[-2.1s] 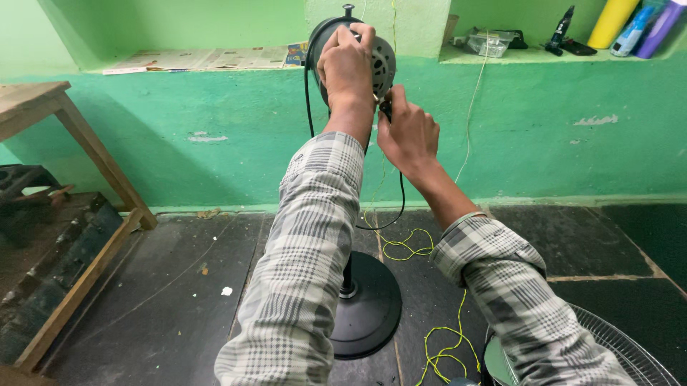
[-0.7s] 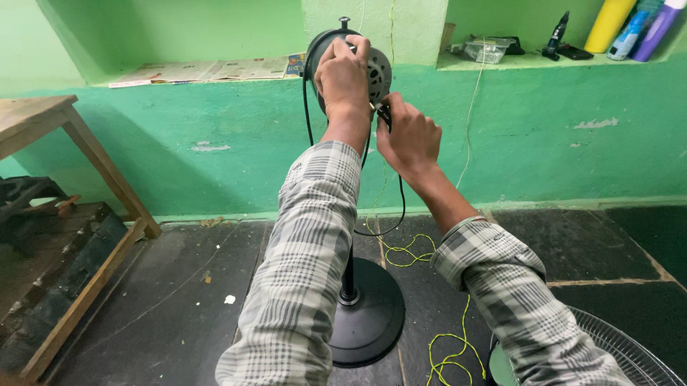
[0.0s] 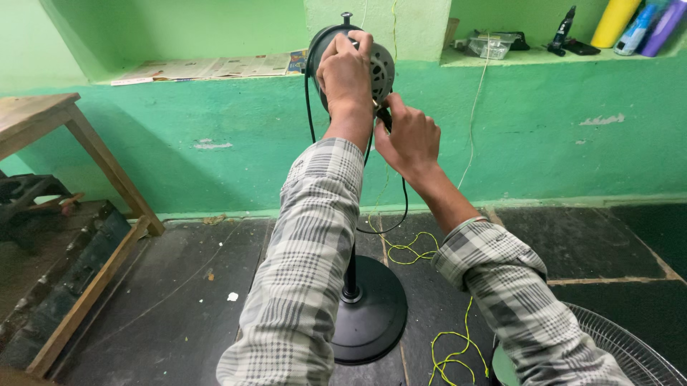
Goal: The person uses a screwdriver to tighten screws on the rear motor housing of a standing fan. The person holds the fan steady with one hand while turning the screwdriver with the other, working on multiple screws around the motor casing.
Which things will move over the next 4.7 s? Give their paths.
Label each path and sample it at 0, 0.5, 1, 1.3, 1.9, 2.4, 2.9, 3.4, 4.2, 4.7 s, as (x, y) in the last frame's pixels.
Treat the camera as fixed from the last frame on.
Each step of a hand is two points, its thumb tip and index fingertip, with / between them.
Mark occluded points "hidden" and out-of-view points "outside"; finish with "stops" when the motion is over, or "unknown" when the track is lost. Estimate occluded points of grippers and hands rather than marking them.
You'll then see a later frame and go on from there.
black-handled pliers: (384, 116) (386, 114) (385, 116) (385, 116) (387, 116) (387, 127) (387, 127) (391, 138) (383, 126) (382, 126)
left hand: (343, 75)/(345, 31) (342, 71)/(346, 31) (345, 73)/(346, 31) (348, 78)/(346, 34) (343, 72)/(346, 31) (348, 69)/(350, 29) (348, 73)/(347, 30) (342, 86)/(343, 34) (336, 110)/(339, 47) (336, 116)/(338, 53)
right hand: (381, 120)/(388, 105) (380, 119)/(388, 104) (383, 122)/(389, 106) (382, 121)/(389, 106) (381, 121)/(388, 106) (381, 129)/(389, 115) (381, 127)/(389, 114) (387, 142)/(396, 126) (378, 129)/(381, 114) (375, 125)/(377, 112)

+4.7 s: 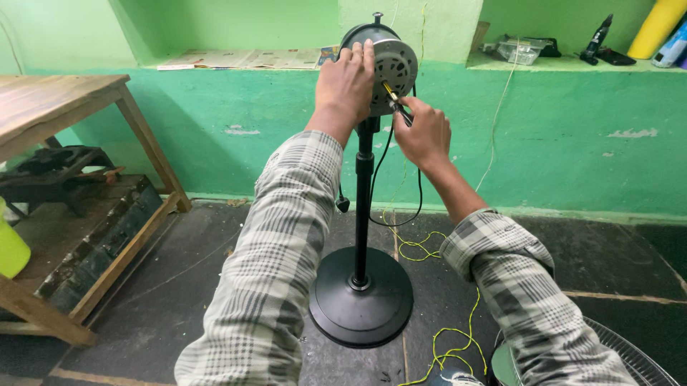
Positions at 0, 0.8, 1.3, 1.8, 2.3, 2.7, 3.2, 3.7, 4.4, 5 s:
black-handled pliers: (404, 114) (404, 104) (400, 102) (397, 104) (390, 104) (393, 103) (391, 107) (390, 105) (397, 106) (395, 102)
left hand: (359, 101)/(365, 39) (359, 87)/(390, 30) (364, 56)/(392, 19) (364, 49)/(376, 21) (353, 66)/(390, 29) (351, 60)/(390, 29) (350, 58)/(388, 26) (353, 61)/(390, 25) (361, 54)/(392, 23) (354, 65)/(357, 28)
right hand: (397, 112)/(400, 99) (397, 107)/(400, 95) (393, 105)/(394, 93) (390, 108)/(392, 92) (385, 109)/(384, 93) (386, 108)/(384, 94) (382, 111)/(380, 96) (383, 110)/(381, 96) (390, 110)/(390, 92) (387, 108)/(388, 94)

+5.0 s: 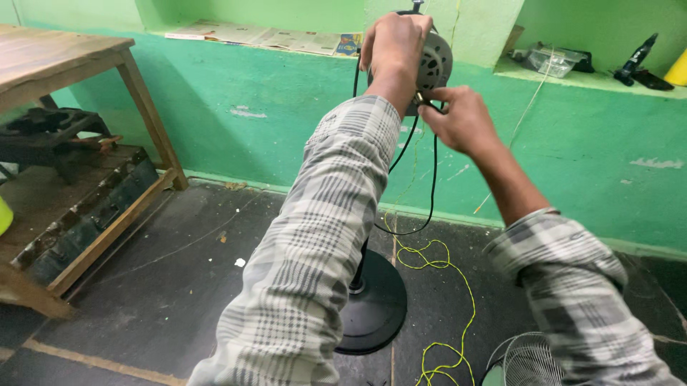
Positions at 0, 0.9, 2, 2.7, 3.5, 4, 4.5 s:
black-handled pliers: (432, 105) (431, 110) (426, 122) stops
left hand: (393, 61)/(402, 23) (389, 46)/(396, 19) (395, 74)/(413, 14) (395, 64)/(409, 12) (400, 62)/(418, 15) (395, 67)/(423, 19) (391, 71)/(420, 18)
right hand: (424, 111)/(425, 96) (422, 114)/(425, 100) (417, 119)/(421, 99) (420, 115)/(422, 96) (421, 116)/(421, 102) (422, 117)/(422, 102) (421, 118)/(423, 110)

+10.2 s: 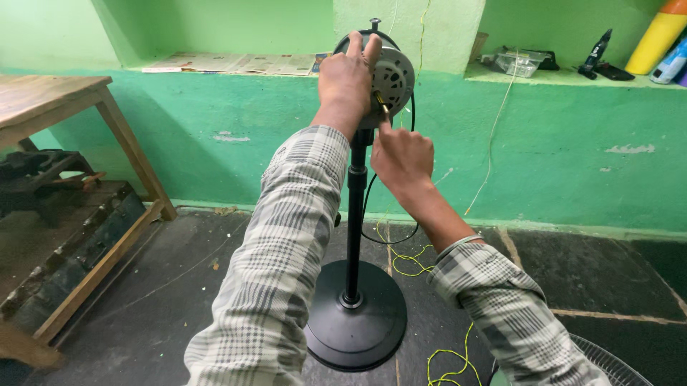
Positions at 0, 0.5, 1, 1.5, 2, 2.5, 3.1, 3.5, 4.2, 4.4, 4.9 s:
left hand: (357, 93)/(370, 36) (356, 79)/(369, 40) (356, 80)/(369, 38) (356, 86)/(368, 43) (358, 87)/(367, 41) (357, 96)/(367, 41) (357, 96)/(368, 41) (358, 88)/(369, 42) (357, 80)/(368, 39) stops
right hand: (378, 135)/(385, 127) (390, 125)/(388, 115) (382, 131)/(386, 126) (382, 140)/(383, 134) (384, 135)/(390, 131) (383, 136)/(381, 112) (388, 132)/(386, 115) stops

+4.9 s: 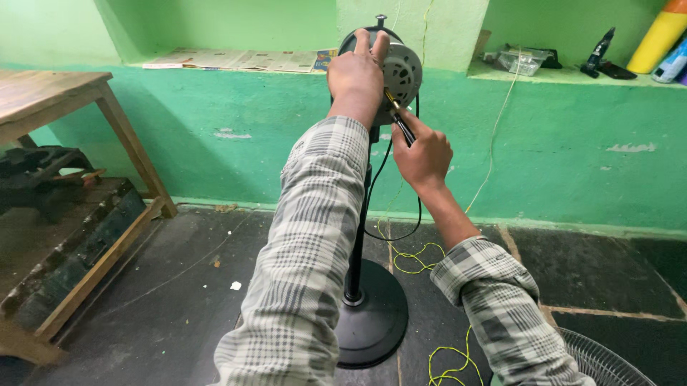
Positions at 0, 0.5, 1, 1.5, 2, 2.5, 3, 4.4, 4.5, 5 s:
black-handled pliers: (404, 128) (414, 120) (403, 128) (393, 128) (387, 123) (381, 129) (373, 121) (375, 129) stops
left hand: (367, 75)/(377, 35) (366, 75)/(376, 35) (365, 79)/(375, 32) (363, 87)/(374, 30) (367, 102)/(369, 35) (386, 121)/(391, 132) (378, 127)/(367, 118) (384, 131)/(373, 120) stops
right hand: (395, 127)/(399, 110) (400, 118)/(403, 102) (397, 130)/(400, 108) (390, 130)/(388, 109) (384, 125)/(386, 112) (390, 129)/(386, 108) (406, 117)/(405, 97) (399, 118)/(411, 114) stops

